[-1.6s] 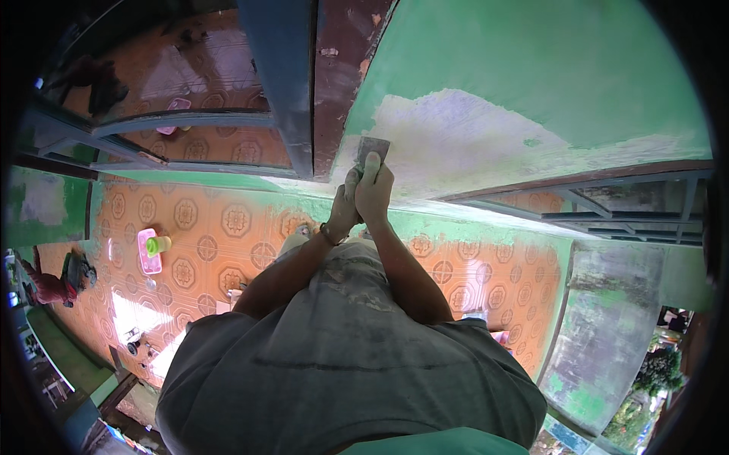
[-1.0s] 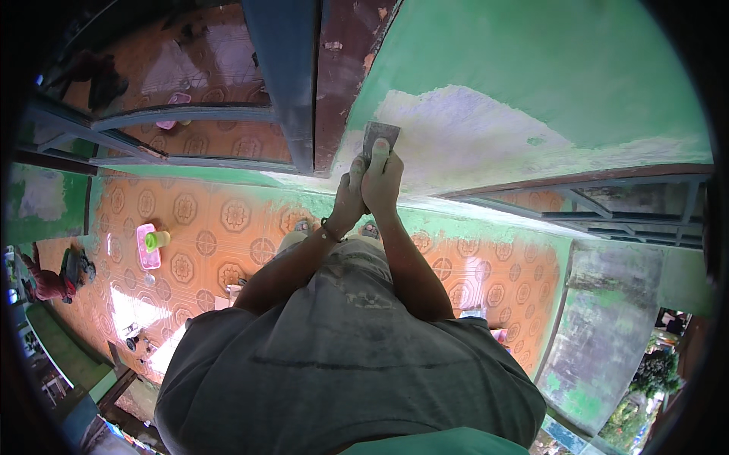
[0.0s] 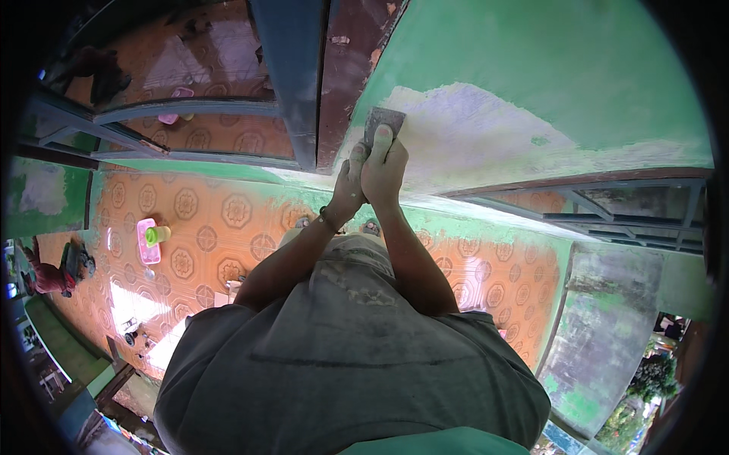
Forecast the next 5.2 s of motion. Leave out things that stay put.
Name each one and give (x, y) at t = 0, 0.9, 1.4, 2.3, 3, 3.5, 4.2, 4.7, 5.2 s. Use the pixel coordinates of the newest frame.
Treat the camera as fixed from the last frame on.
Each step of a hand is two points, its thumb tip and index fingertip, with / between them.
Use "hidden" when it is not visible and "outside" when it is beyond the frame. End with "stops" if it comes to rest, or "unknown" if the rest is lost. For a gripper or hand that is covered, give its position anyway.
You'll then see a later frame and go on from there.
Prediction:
metal paint scraper: (382, 132) (380, 132) (362, 165) (379, 135) (378, 143) (389, 122) (389, 124) (424, 119) (432, 117)
left hand: (352, 150)/(371, 161) (360, 157)/(372, 157) (354, 186)/(357, 183) (367, 162)/(370, 155) (369, 157)/(372, 162) (372, 153)/(377, 158) (375, 156)/(379, 155) (401, 184)/(398, 178) (385, 184)/(383, 180)
right hand: (379, 133)/(364, 150) (379, 133)/(363, 153) (361, 172)/(359, 170) (372, 155)/(357, 167) (378, 150)/(361, 170) (387, 143)/(364, 164) (383, 139)/(370, 134) (417, 133)/(423, 127) (424, 131)/(433, 132)

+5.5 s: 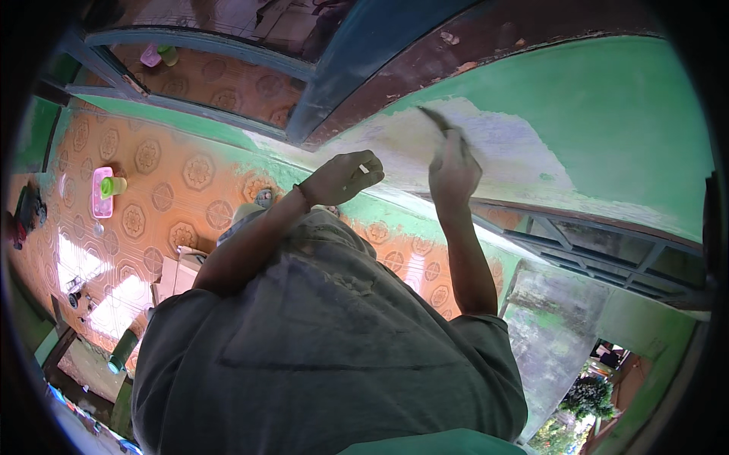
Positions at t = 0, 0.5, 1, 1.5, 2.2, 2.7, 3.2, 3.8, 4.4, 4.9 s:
metal paint scraper: (442, 126) (442, 123) (418, 124) (422, 122) (419, 116) (423, 120) (410, 119) (438, 113) (397, 122) (386, 114)
left hand: (381, 175)/(377, 171) (353, 173)/(356, 171) (340, 175)/(343, 175) (338, 173)/(341, 173) (339, 170)/(342, 170) (337, 167)/(338, 167) (337, 165)/(340, 167) (334, 161)/(335, 161) (343, 145)/(347, 142) (374, 110)/(373, 129)
right hand: (433, 137)/(440, 141) (430, 138)/(433, 141) (415, 135)/(421, 137) (421, 133)/(427, 133) (407, 133)/(419, 139) (409, 137)/(415, 138) (401, 137)/(409, 138) (424, 129)/(429, 126) (393, 130)/(396, 126) (394, 116)/(381, 109)

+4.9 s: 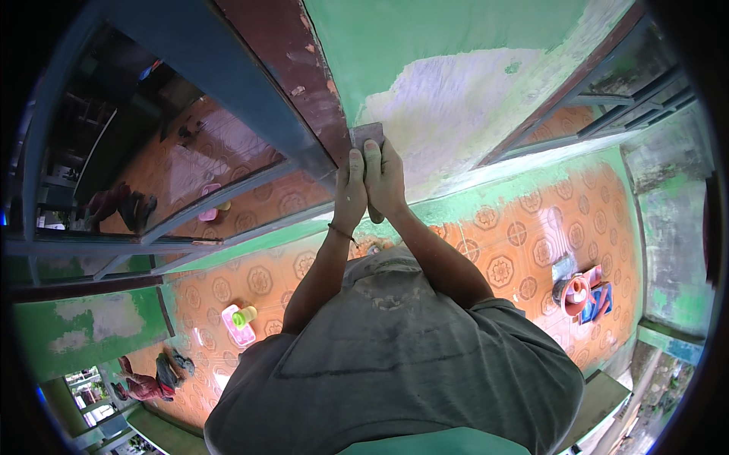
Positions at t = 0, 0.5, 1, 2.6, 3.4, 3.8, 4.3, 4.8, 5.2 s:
metal paint scraper: (368, 143) (367, 130) (368, 131) (373, 130) (378, 114) (377, 119) (379, 115) (397, 102) (393, 112)
left hand: (356, 149)/(374, 159) (361, 143)/(373, 155) (359, 145)/(370, 154) (363, 133)/(369, 153) (367, 128)/(364, 147) (369, 116)/(363, 142) (374, 116)/(366, 141) (385, 116)/(374, 140) (376, 127)/(369, 149)
right hand: (370, 141)/(362, 143) (371, 137)/(362, 136) (369, 137)/(363, 137) (380, 128)/(365, 129) (383, 121)/(359, 126) (390, 110)/(362, 125) (388, 111)/(359, 124) (400, 115)/(371, 130) (392, 125)/(369, 137)

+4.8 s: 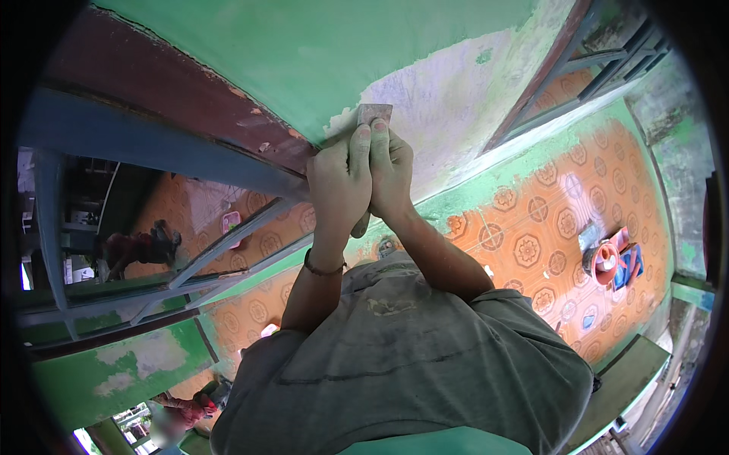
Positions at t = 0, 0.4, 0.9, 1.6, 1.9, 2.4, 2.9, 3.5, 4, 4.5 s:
metal paint scraper: (374, 121) (375, 128) (361, 161) (363, 171) (367, 171) (383, 193) (383, 167) (389, 182) (388, 174) (363, 112)
left hand: (362, 140)/(360, 163) (359, 149)/(360, 170) (354, 172)/(362, 184) (354, 176)/(366, 187) (361, 178)/(374, 187) (376, 195)/(389, 209) (377, 172)/(393, 189) (380, 181)/(397, 191) (381, 171)/(397, 175) (356, 133)/(384, 150)
right hand: (379, 133)/(354, 154) (376, 142)/(356, 158) (362, 163)/(354, 171) (360, 165)/(356, 175) (368, 169)/(364, 176) (380, 188)/(382, 201) (390, 167)/(385, 180) (390, 177)/(387, 191) (391, 170)/(387, 188) (381, 128)/(373, 145)

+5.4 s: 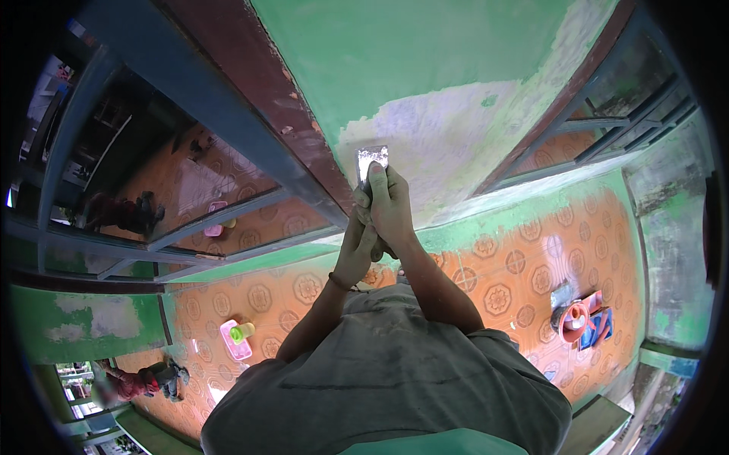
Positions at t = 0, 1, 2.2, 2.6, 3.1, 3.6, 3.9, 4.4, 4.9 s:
metal paint scraper: (372, 171) (362, 153) (357, 151) (351, 150) (363, 155) (367, 155) (370, 150) (378, 149) (384, 136)
left hand: (375, 226)/(378, 208) (389, 222)/(389, 227) (385, 228)/(387, 232) (380, 226)/(381, 232) (381, 231)/(382, 237) (377, 229)/(375, 230) (377, 221)/(372, 224) stops
right hand: (375, 165)/(362, 180) (358, 150)/(349, 170) (353, 142)/(339, 161) (347, 141)/(338, 163) (359, 143)/(344, 163) (372, 140)/(352, 157) (378, 129)/(357, 152) (386, 132)/(369, 161) (395, 126)/(374, 155)

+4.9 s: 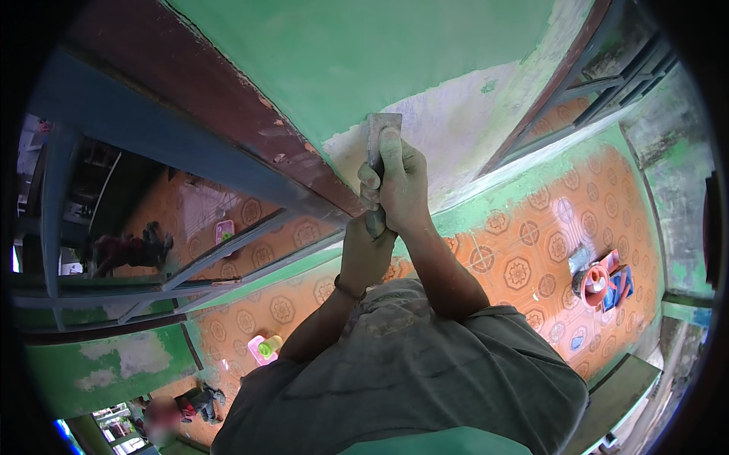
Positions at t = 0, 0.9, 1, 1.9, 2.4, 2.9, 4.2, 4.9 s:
metal paint scraper: (383, 140) (353, 173) (357, 155) (362, 147) (366, 137) (366, 153) (379, 124) (364, 150)
left hand: (393, 228)/(388, 232) (375, 243)/(374, 246) (373, 235)/(372, 239) (382, 235)/(380, 240) (383, 228)/(381, 231) (386, 228)/(383, 231) (397, 218)/(392, 222) (400, 219)/(400, 221)
right hand: (393, 130)/(376, 164) (356, 171)/(349, 193) (357, 161)/(348, 184) (362, 154)/(352, 175) (369, 136)/(362, 166) (368, 143)/(360, 167) (389, 121)/(378, 155) (367, 141)/(360, 170)

